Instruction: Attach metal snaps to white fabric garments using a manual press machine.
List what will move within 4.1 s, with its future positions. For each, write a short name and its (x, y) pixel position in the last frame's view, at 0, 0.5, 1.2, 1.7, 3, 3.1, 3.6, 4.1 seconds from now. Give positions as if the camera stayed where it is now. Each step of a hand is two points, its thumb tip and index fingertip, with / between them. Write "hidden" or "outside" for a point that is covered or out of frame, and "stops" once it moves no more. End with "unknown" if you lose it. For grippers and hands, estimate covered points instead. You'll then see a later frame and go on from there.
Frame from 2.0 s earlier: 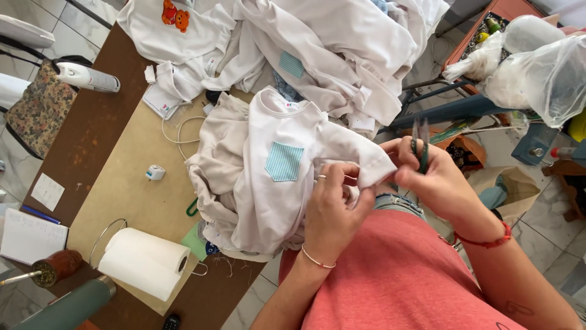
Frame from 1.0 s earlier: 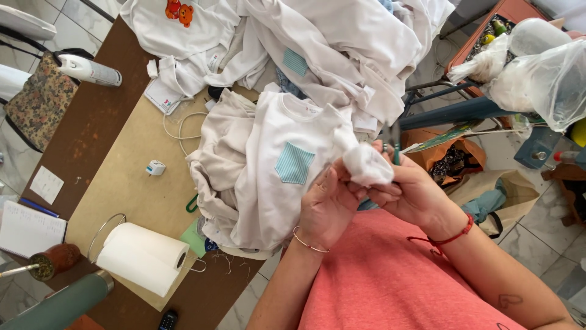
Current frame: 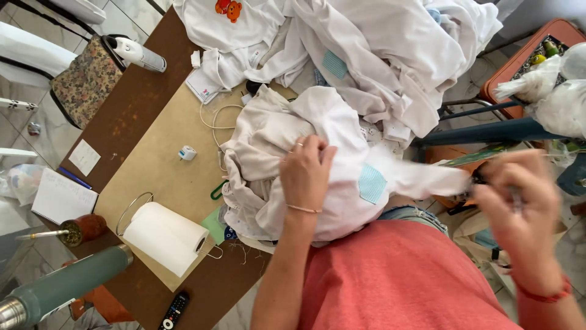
white baby shirt with blue striped pocket: (343, 174) (356, 173) (358, 181) (366, 189) (373, 190) (369, 192) (309, 171) (307, 172)
green thread snips: (515, 195) (410, 157) (413, 155) (457, 158) (458, 172) (462, 164) (398, 130) (382, 91)
left hand: (337, 149)/(325, 153) (358, 151)/(352, 154) (357, 125)/(347, 117) (392, 174)/(395, 162) (398, 188)/(394, 164) (384, 166)/(377, 152) (165, 134)/(156, 130) (199, 190)/(179, 175)
right hand: (482, 184)/(491, 198) (374, 171)/(407, 175) (382, 161)/(407, 170) (408, 158)/(439, 171) (424, 176)/(425, 181) (401, 160)/(415, 161) (375, 138)/(391, 139) (347, 139)/(346, 129)

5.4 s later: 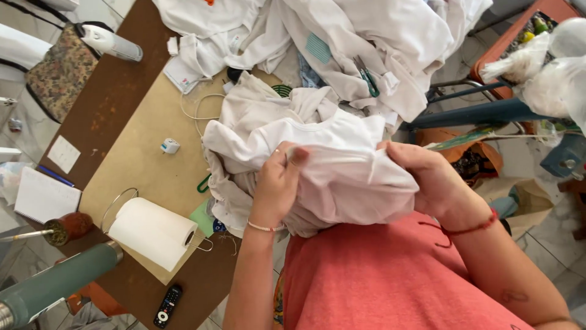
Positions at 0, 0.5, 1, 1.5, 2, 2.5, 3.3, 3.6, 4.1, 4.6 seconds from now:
white baby shirt with blue striped pocket: (334, 170) (347, 173) (333, 179) (333, 171) (322, 171) (324, 170) (319, 167) (313, 174) (319, 175) (315, 169)
green thread snips: (367, 79) (367, 79) (367, 79) (363, 76) (368, 107) (360, 148) (340, 175) (371, 156) (342, 158) (347, 197)
left hand: (305, 152)/(302, 170) (335, 198)/(333, 172) (292, 174)/(298, 133) (321, 174)/(304, 167) (314, 177)/(299, 171) (341, 173)/(329, 173) (331, 187)/(326, 190) (228, 172)/(225, 175) (314, 166)/(302, 166) (325, 204)/(316, 201)
right hand: (386, 154)/(377, 166) (392, 146)/(371, 140) (366, 148)/(358, 149) (371, 82)/(372, 77) (375, 106)/(370, 103) (348, 159)/(352, 141) (347, 178)/(350, 174) (349, 171)/(362, 149) (328, 166)/(325, 162) (349, 199)/(341, 187)

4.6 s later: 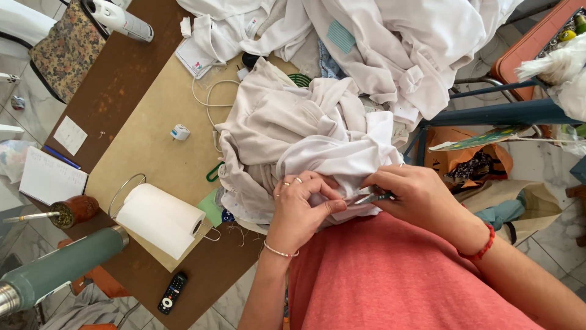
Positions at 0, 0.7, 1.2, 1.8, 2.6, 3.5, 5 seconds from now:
white baby shirt with blue striped pocket: (339, 165) (341, 167) (340, 166) (347, 175) (358, 175) stops
green thread snips: (374, 196) (376, 192) (376, 190) (423, 150) (423, 144) (421, 133) (405, 119)
left hand: (348, 201)/(337, 198) (355, 200)/(340, 200) (352, 201)/(340, 204) (259, 165)/(251, 166) (411, 123)/(404, 122) (377, 135)/(366, 131) (395, 107)/(386, 106)
right hand: (371, 197)/(364, 184) (368, 199)/(373, 189) (364, 193)/(367, 194) (395, 151)/(399, 141) (427, 144)/(416, 156) (391, 142)/(394, 136) (399, 125)/(423, 131)

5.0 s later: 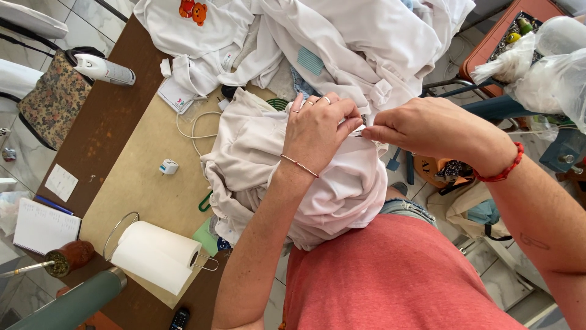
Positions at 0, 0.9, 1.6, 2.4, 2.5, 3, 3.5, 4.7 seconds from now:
white baby shirt with blue striped pocket: (341, 188) (324, 183) (335, 208) (340, 212) (340, 212) (337, 196) (348, 194) (350, 189)
green thread snips: (368, 131) (376, 161) (407, 150) (404, 181) (413, 169) (394, 209) (393, 157) (383, 121)
left hand: (360, 121)/(353, 121) (323, 208)/(312, 219) (312, 211)/(319, 196) (294, 210)/(353, 188) (304, 229)/(361, 187) (337, 200)/(339, 179) (337, 182)/(296, 152) (304, 118)/(303, 122)
right hand: (367, 136)/(391, 139) (344, 166)/(374, 166) (359, 165)/(402, 174) (358, 187)/(400, 195) (364, 176)/(404, 188) (344, 199)/(384, 209) (357, 151)/(389, 165) (377, 137)/(387, 136)

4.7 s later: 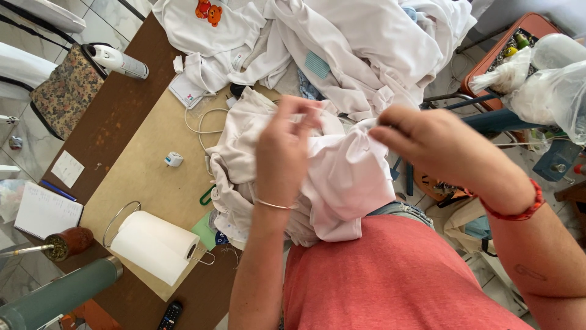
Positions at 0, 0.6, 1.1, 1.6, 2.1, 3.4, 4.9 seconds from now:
white baby shirt with blue striped pocket: (348, 182) (371, 170) (454, 192) (504, 271) (564, 288) (570, 271) (553, 235)
green thread snips: (383, 124) (339, 86) stops
left hand: (309, 109)/(308, 114) (346, 161)/(349, 155) (475, 214)/(470, 166) (477, 225)/(475, 220) (472, 237)/(457, 233) outside (556, 223)/(566, 219)
right hand: (376, 133)/(385, 133) (390, 78)/(392, 66) (462, 183)/(452, 168) outside/(560, 220) outside outside (558, 179)/(548, 162)

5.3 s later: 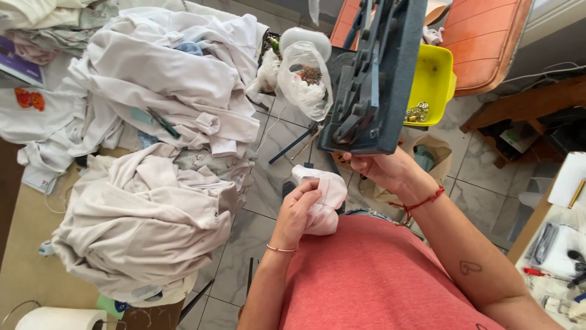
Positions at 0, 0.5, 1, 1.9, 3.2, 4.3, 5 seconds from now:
white baby shirt with blue striped pocket: (322, 197) (329, 194) (328, 194) (313, 181) (324, 174) (288, 144) (308, 153)
left hand: (319, 191)/(330, 187) (330, 188)/(337, 185) (330, 187)/(337, 179) (319, 162)/(322, 162) (319, 147)/(320, 147) (311, 140)/(312, 144) (299, 157)/(291, 165)
right hand: (350, 148)/(351, 136) (413, 109)/(415, 100) (411, 108)/(416, 105) (344, 132)/(345, 131) (349, 148)/(347, 142) (345, 156)/(347, 147) (328, 165)/(331, 167)

